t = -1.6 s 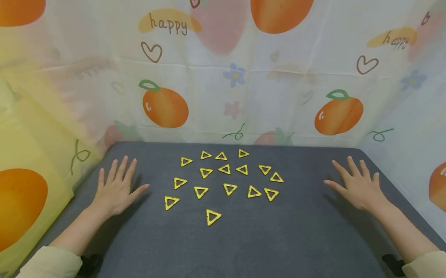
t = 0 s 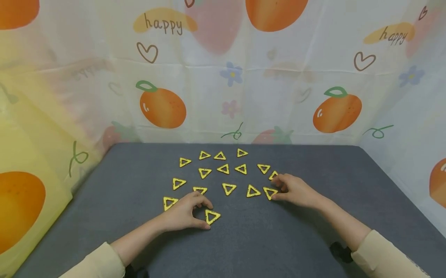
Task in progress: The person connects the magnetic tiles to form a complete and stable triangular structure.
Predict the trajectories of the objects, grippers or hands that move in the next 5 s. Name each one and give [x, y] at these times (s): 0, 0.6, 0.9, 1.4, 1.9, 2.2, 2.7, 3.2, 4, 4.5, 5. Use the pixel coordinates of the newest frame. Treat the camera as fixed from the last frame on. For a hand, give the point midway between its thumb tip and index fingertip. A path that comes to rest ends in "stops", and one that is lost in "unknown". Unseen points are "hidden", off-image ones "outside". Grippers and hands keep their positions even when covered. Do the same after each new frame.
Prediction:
yellow and red triangular magnetic tile: [212, 217] [212, 216] [212, 216] [212, 216] [212, 216] [214, 215] [235, 220] [247, 228] stops
left hand: [208, 217] [209, 217] [209, 217] [208, 217] [208, 217] [210, 216] [233, 214] [244, 223] [242, 220] [236, 222] [239, 223]

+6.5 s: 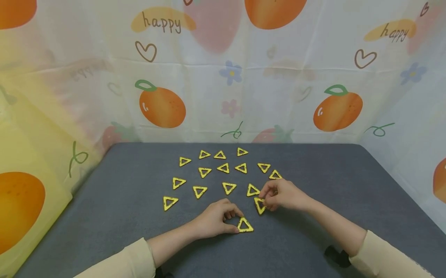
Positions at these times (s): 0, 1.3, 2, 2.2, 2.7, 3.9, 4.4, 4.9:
yellow and red triangular magnetic tile: [260, 205] [252, 219] [249, 218] stops
left hand: [238, 224] [237, 224] [237, 224] [237, 224] [236, 223] [177, 189] [165, 197] [166, 200]
right hand: [258, 199] [249, 213] [242, 220] [242, 220] stops

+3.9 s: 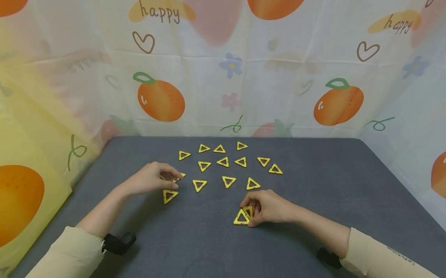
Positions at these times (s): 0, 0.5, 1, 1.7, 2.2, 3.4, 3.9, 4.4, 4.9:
yellow and red triangular magnetic tile: [169, 195] [169, 195] [169, 195] [170, 195] [166, 188] [227, 202] [235, 208] [238, 211] [238, 211]
left hand: [177, 183] [165, 191] [166, 194] [166, 195] [163, 189] [225, 203] [232, 210] [234, 213] [234, 214]

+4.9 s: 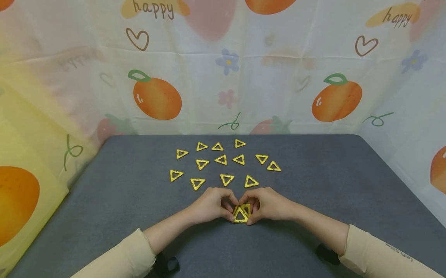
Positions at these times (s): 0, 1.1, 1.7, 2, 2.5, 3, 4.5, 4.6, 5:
left hand: [232, 213] [234, 214] [234, 215] [233, 215] [224, 200] [195, 172] [172, 173] stops

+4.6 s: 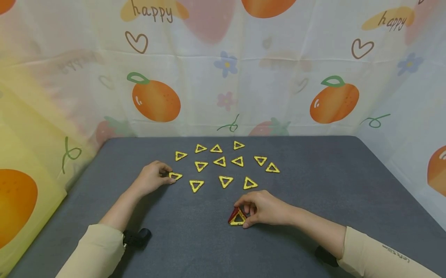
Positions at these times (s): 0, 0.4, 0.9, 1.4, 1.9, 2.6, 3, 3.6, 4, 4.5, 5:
yellow and red triangular magnetic tile: [175, 177] [175, 176] [174, 175] [176, 173] [186, 174] [205, 184] [220, 193] [234, 209] [236, 214] stops
left hand: [171, 175] [171, 175] [170, 172] [175, 173] [184, 174] [203, 181] [218, 191] [232, 207] [235, 211] [235, 213] [235, 216]

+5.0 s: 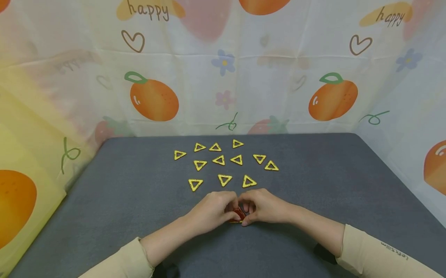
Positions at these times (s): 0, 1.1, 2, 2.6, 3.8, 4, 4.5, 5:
yellow and red triangular magnetic tile: [236, 220] [237, 218] [239, 216] [265, 187] [292, 180] stops
yellow and red triangular magnetic tile: [241, 212] [240, 212] [242, 210] [269, 182] [295, 175] stops
yellow and red triangular magnetic tile: hidden [234, 212] [236, 210] [262, 183] [290, 175] stops
yellow and red triangular magnetic tile: [236, 215] [237, 214] [239, 212] [265, 185] [292, 177] stops
left hand: [234, 214] [229, 218] [232, 216] [257, 185] [288, 185] [288, 185] [287, 184] [262, 167]
right hand: [234, 217] [237, 216] [238, 214] [266, 186] [292, 179] [291, 179] [289, 176] [277, 157]

